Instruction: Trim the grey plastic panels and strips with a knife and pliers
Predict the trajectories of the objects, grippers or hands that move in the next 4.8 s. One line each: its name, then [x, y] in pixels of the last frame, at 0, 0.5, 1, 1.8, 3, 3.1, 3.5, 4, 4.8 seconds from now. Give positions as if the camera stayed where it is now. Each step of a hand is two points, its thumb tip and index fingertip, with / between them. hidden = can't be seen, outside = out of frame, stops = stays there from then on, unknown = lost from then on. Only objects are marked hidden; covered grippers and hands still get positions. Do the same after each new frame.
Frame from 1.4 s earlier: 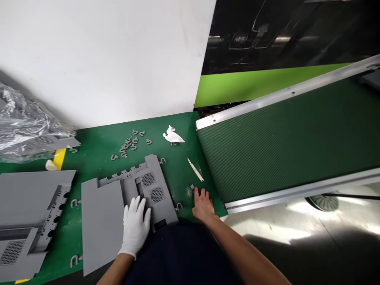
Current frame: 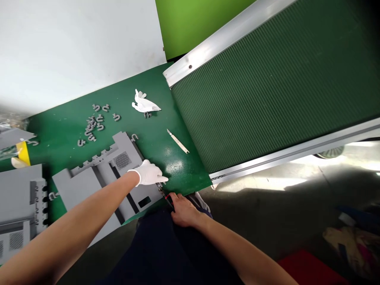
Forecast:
red and black pliers: [167, 198] [166, 196] [165, 194] [166, 179] [167, 179] [168, 179] [169, 180] [177, 175] [142, 153]
small grey plastic hook: hidden hidden hidden hidden hidden hidden [164, 170] [161, 151] hidden
left hand: [168, 179]/[159, 183] [169, 180]/[154, 183] [169, 179]/[155, 182] [170, 167]/[154, 170] [170, 167]/[155, 170] [170, 167]/[155, 170] [168, 171]/[159, 172] [163, 154]/[159, 160] [133, 130]/[127, 138]
right hand: [174, 213]/[169, 197] [171, 208]/[168, 196] [163, 201]/[167, 194] [170, 188]/[170, 183] [171, 188]/[171, 183] [171, 187]/[172, 183] [174, 185]/[174, 181] [176, 183]/[178, 180] [137, 155]/[148, 159]

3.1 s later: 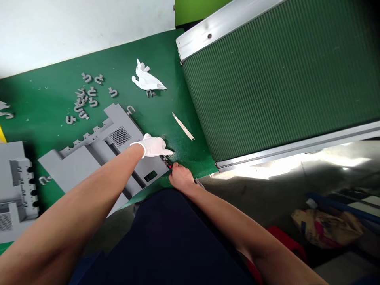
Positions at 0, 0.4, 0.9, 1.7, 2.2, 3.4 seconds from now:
red and black pliers: [170, 165] [171, 166] [180, 161] [144, 136] [136, 130] [140, 131]
small grey plastic hook: hidden [167, 156] [167, 136] hidden hidden hidden
left hand: [174, 153]/[157, 155] [172, 157]/[161, 158] [169, 139]/[163, 145] [134, 109]/[125, 118] [136, 111]/[131, 116] [141, 115]/[137, 122]
right hand: [173, 173]/[174, 169] [175, 171]/[175, 167] [178, 169]/[180, 166] [138, 138]/[149, 143] [129, 128]/[143, 135] [131, 126]/[144, 138]

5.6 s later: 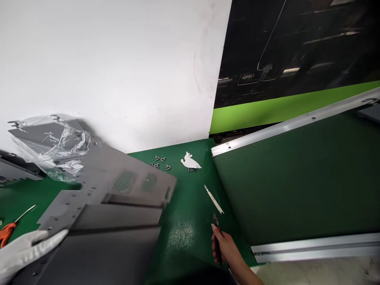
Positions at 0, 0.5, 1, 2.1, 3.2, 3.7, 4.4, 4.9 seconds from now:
grey plastic panel with vents: hidden hidden [159, 237] [174, 227] stops
red and black pliers: [217, 234] [220, 233] [232, 247] [211, 232] [210, 228] [210, 226] [210, 240] [220, 245]
small grey plastic hook: hidden hidden [191, 183] [199, 187] stops
right hand: [211, 223]/[213, 239] [213, 223]/[216, 238] [223, 238]/[225, 253] [207, 236]/[214, 242] [206, 225]/[211, 238] [205, 226]/[212, 237] [205, 238]/[212, 250] [217, 245]/[223, 258]

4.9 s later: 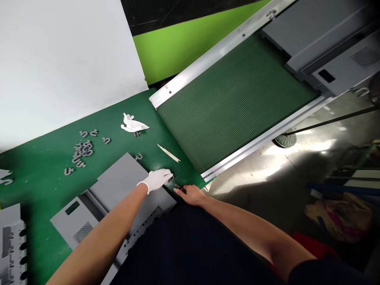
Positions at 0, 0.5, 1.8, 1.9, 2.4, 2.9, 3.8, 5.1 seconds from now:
red and black pliers: [179, 188] [188, 197] [140, 166] [140, 165] [140, 165] [144, 164] stops
small grey plastic hook: [170, 176] hidden [96, 160] stops
left hand: [172, 174]/[169, 181] [108, 148]/[108, 150] [141, 150]/[135, 156] [141, 151]/[135, 156] [142, 150]/[137, 157] [145, 152]/[140, 158] [141, 144]/[141, 153] [146, 152]/[143, 157]
right hand: [176, 190]/[184, 195] [188, 205]/[183, 198] [141, 174]/[144, 169] [134, 169]/[144, 169] [133, 164]/[145, 169] [137, 164]/[149, 167] stops

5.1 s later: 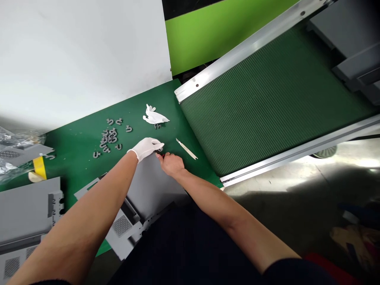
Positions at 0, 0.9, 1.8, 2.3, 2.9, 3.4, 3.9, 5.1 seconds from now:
red and black pliers: [162, 155] [163, 154] [163, 156] [163, 155] [163, 155] [165, 152] [164, 149] [171, 158]
right hand: [157, 155]/[166, 159] [159, 152]/[167, 161] [157, 156]/[168, 162] [158, 156]/[168, 161] [157, 154]/[168, 161] [158, 153]/[170, 159] [158, 152]/[172, 158] [166, 158]/[173, 167]

